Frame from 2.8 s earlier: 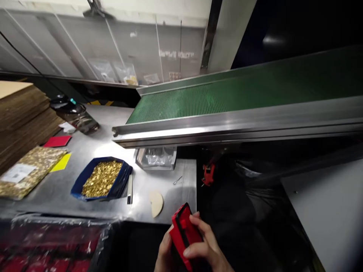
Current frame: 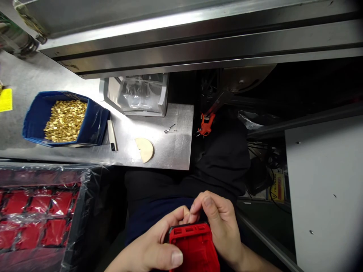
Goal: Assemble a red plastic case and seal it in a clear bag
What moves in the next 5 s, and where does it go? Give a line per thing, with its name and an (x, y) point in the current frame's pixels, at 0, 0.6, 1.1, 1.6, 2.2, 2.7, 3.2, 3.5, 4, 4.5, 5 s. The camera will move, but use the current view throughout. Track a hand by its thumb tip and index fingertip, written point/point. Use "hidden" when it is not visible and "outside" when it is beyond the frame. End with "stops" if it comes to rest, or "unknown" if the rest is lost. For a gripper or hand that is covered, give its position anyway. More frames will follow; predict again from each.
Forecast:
red and black plastic case: (193, 249) (193, 248) (191, 250) (200, 258) (196, 258) (191, 246) (177, 247) (169, 248) (171, 237) (177, 240) (176, 253)
metal nail clipper: (170, 129) (170, 129) (170, 129) (170, 129) (170, 129) (170, 129) (170, 131) (180, 146) (175, 215) (177, 215) (174, 219)
left hand: (181, 258)/(190, 229) (180, 259)/(190, 230) (177, 263)/(185, 230) outside/(202, 231) outside/(205, 241) outside/(196, 234) unknown
right hand: (203, 198)/(192, 218) (206, 197)/(195, 214) (229, 192)/(217, 197) (206, 201)/(199, 205) (179, 216)/(178, 229) (180, 192)/(178, 201) (172, 136)/(172, 132) (180, 147)/(180, 150) (185, 228)/(176, 216) (189, 220)/(179, 215) (193, 226)/(177, 215)

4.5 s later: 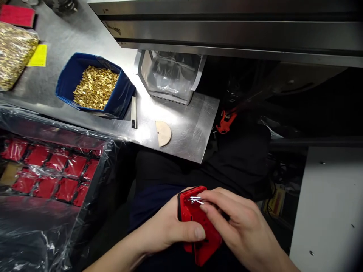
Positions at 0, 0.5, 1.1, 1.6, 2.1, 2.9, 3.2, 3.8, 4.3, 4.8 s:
red and black plastic case: (197, 223) (198, 235) (198, 236) (184, 199) (192, 192) (194, 197) (195, 196) (189, 179) (197, 181) (208, 183)
metal nail clipper: (197, 200) (193, 203) (210, 141) (187, 130) stops
left hand: (208, 237)/(211, 205) (201, 244)/(218, 228) (198, 248)/(215, 225) (188, 186)/(187, 172) (186, 164)/(194, 166) (194, 183)/(201, 179) (189, 175)/(201, 178) (179, 156)/(189, 153) (192, 162)/(201, 156) (181, 157)/(197, 151)
right hand: (208, 208)/(200, 201) (209, 214)/(197, 200) (212, 150)/(211, 140) (198, 152)/(195, 152) (194, 214)/(193, 212) (195, 198)/(193, 207) (200, 191)/(203, 209) (194, 197)/(189, 195) (201, 184)/(192, 175) (213, 182)/(205, 173)

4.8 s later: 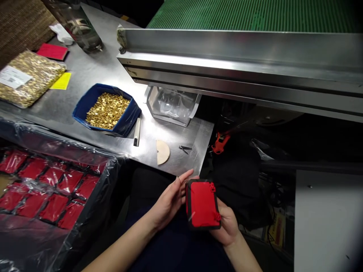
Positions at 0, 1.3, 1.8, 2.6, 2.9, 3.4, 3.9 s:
red and black plastic case: (203, 204) (156, 214) stops
beige half-round pad: (163, 152) (156, 219) (165, 213) (162, 212) (157, 219) (162, 219) (164, 207)
left hand: (179, 177)/(194, 171) (153, 187)/(168, 191) (156, 186)/(169, 192) stops
right hand: (208, 203)/(201, 194) (163, 223)/(165, 218) (167, 214)/(173, 213) (162, 215)/(167, 214) (161, 216)/(166, 215) (163, 216)/(169, 214) (163, 213)/(170, 211)

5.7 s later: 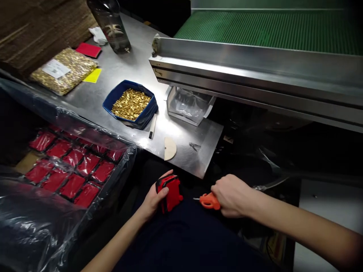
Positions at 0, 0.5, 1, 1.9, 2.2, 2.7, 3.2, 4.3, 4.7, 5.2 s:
red and black plastic case: (170, 193) (173, 190) (176, 203) (179, 195) (175, 194) (198, 166) (198, 160) stops
orange air blow gun: (210, 201) (208, 201) (225, 203) (225, 148) (226, 147) (230, 142) stops
small clear plastic bag: hidden hidden hidden hidden hidden hidden hidden (191, 102) (211, 126) (213, 157)
left hand: (170, 187)/(171, 172) (182, 198)/(170, 167) (172, 202)/(184, 172) (183, 199)/(186, 176) (174, 183)/(178, 170) (199, 152)/(199, 150) (198, 148)/(197, 144) (190, 96)/(188, 102) (207, 127)/(202, 136) (211, 147)/(215, 145)
right hand: (225, 205)/(225, 203) (216, 211)/(225, 210) (231, 208)/(243, 205) (223, 149)/(222, 142) (231, 145)/(226, 136) (255, 182)/(257, 172) (256, 175)/(254, 183) (244, 177)/(238, 171) (203, 133)/(204, 135) (221, 155)/(224, 161)

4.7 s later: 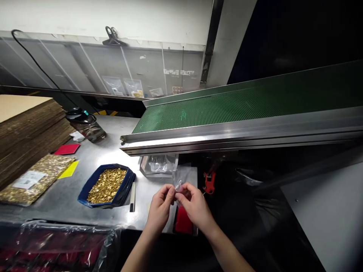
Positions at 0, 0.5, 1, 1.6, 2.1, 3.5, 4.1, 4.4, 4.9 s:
red and black plastic case: (183, 221) (183, 221) (183, 221) (183, 221) (190, 203) (200, 247) (200, 250) (203, 233) (197, 236)
small clear plastic bag: (179, 184) (193, 210) (186, 211) (159, 271) (178, 252) (186, 231) (192, 231) (196, 217) (189, 220)
left hand: (175, 188)/(177, 194) (188, 202)/(191, 198) (176, 208)/(176, 209) (146, 268)/outside (164, 251)/outside (183, 231)/(184, 238) (190, 239)/(193, 237) (189, 235)/(190, 238) (187, 231)/(187, 242)
right hand: (175, 194)/(178, 193) (199, 204)/(205, 209) (197, 214)/(196, 216) (187, 236)/(182, 243) (191, 212)/(190, 219) (206, 253)/(202, 250) (207, 267)/(207, 271) (207, 251)/(210, 257) (202, 249)/(204, 253)

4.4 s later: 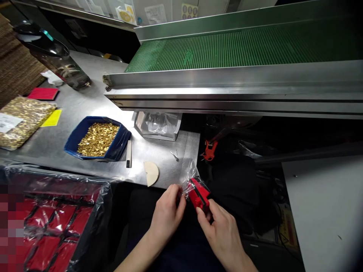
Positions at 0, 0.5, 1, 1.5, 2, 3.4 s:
red and black plastic case: (199, 194) (191, 196) (181, 193) (184, 194) (186, 211) (197, 200)
small clear plastic bag: (192, 180) (185, 182) (178, 182) (179, 182) (186, 199) (195, 195)
left hand: (183, 194)/(184, 196) (182, 191)/(180, 200) (169, 188)/(169, 198) (171, 189)/(171, 195) (171, 198)/(167, 211) (201, 222)/(194, 236)
right hand: (200, 209)/(202, 213) (194, 206)/(195, 208) (190, 188)/(190, 188) (196, 185)/(193, 186) (205, 208)/(199, 201) (202, 211)/(200, 203)

